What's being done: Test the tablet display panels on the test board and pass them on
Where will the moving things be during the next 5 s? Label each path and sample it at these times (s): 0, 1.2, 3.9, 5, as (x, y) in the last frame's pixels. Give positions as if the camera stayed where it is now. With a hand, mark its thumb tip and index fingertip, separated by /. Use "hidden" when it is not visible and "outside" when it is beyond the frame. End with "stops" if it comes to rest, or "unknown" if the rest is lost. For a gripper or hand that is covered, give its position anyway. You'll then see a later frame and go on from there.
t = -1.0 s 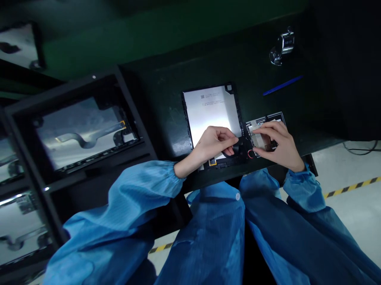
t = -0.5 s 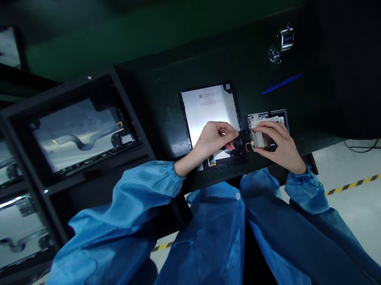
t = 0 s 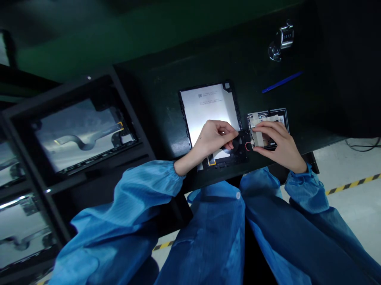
left hand: (237, 134)/(237, 137) (238, 133)/(239, 136) (172, 118)/(189, 110) (168, 123)/(195, 115)
right hand: (255, 145)/(250, 131) (255, 145)/(246, 133) (273, 117)/(268, 118) (226, 148)/(247, 111)

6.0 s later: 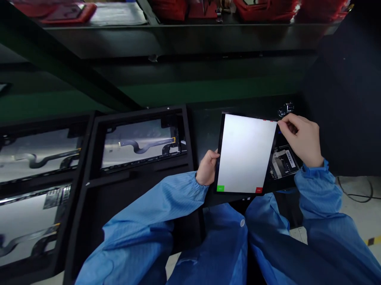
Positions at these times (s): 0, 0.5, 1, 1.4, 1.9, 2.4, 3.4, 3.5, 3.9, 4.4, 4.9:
clear protective film: (246, 154) (248, 164) (250, 158) (242, 145) (225, 144) (225, 127) (226, 127) (226, 126) (226, 126) (243, 151) hidden
right hand: (279, 123)/(281, 133) (270, 189)/(277, 195) (285, 188)/(289, 185) (260, 132)/(257, 108) (261, 120)/(254, 105) (260, 116)/(252, 107) (256, 118)/(250, 115) (255, 118)/(250, 115) (266, 113)/(254, 114) (245, 160)/(246, 134) (268, 160)/(262, 154)

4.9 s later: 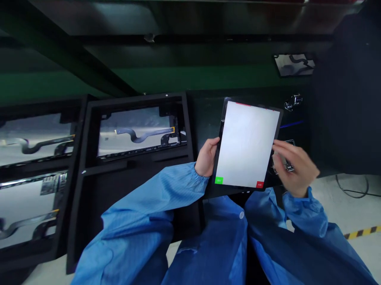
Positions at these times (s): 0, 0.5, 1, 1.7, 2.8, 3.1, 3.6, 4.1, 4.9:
tablet display panel: (246, 146) (248, 144) (248, 144) (248, 143) (146, 45) (137, 51) (109, 58) stops
tablet display panel: (138, 132) (138, 132) (138, 132) (138, 132) (138, 132) (138, 132) (138, 132) (131, 130) (124, 127)
left hand: (219, 137)/(234, 133) (216, 137)/(228, 130) (214, 138)/(228, 131) (215, 138)/(229, 127) (163, 64)/(174, 62) (137, 60)/(143, 53) unknown
right hand: (273, 155)/(267, 148) (286, 147)/(282, 147) (286, 146)/(281, 146) (270, 160)/(274, 163) (287, 110)/(296, 91) (288, 110)/(297, 91) (288, 110)/(296, 92) (286, 109)/(298, 91) (299, 141)/(310, 120)

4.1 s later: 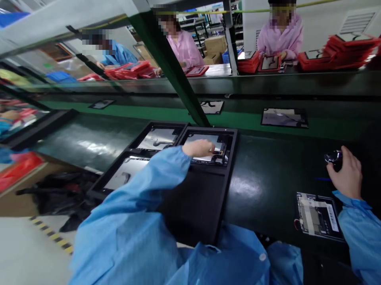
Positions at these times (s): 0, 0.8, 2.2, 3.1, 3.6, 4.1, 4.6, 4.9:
tablet display panel: (210, 150) (201, 147) (270, 184) stops
right hand: (327, 160)/(342, 145) (337, 200)/(352, 180) (293, 227)/(299, 203) stops

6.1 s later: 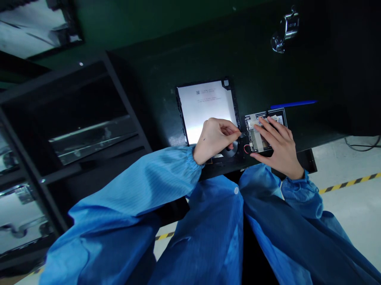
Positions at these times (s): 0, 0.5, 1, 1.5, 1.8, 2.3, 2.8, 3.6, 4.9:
tablet display panel: (208, 120) (208, 120) (208, 120) (208, 120) (208, 120) (207, 128) (203, 125) (193, 120) (196, 123)
left hand: (242, 134)/(241, 136) (242, 134)/(241, 136) (241, 134)/(242, 135) (242, 134)/(242, 135) (215, 111)/(211, 104) (185, 90)/(179, 90) (158, 79)/(173, 91) (157, 94)/(193, 98) (157, 109)/(191, 105)
right hand: (251, 151)/(253, 125) (251, 151)/(252, 125) (250, 152)/(248, 135) (252, 150)/(247, 136) (258, 160)/(251, 145) (227, 172)/(217, 158) unknown

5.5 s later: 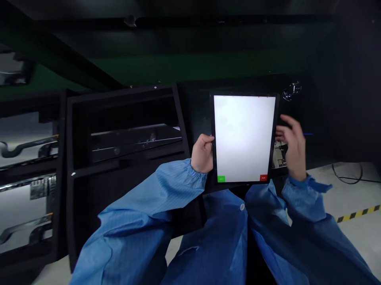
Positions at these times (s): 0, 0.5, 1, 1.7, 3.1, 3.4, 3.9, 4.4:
tablet display panel: (244, 139) (245, 140) (246, 142) (244, 148) (242, 141) (242, 141) (240, 142) (239, 142)
clear protective film: hidden (255, 133) (248, 156) (204, 100) (242, 140) (242, 141) hidden hidden
right hand: (285, 127)/(279, 115) (276, 147)/(285, 157) (294, 180)/(306, 186) (262, 100)/(255, 87) (306, 84)/(289, 110) (237, 161)/(232, 141) (290, 137)/(285, 135) (284, 139)/(279, 140)

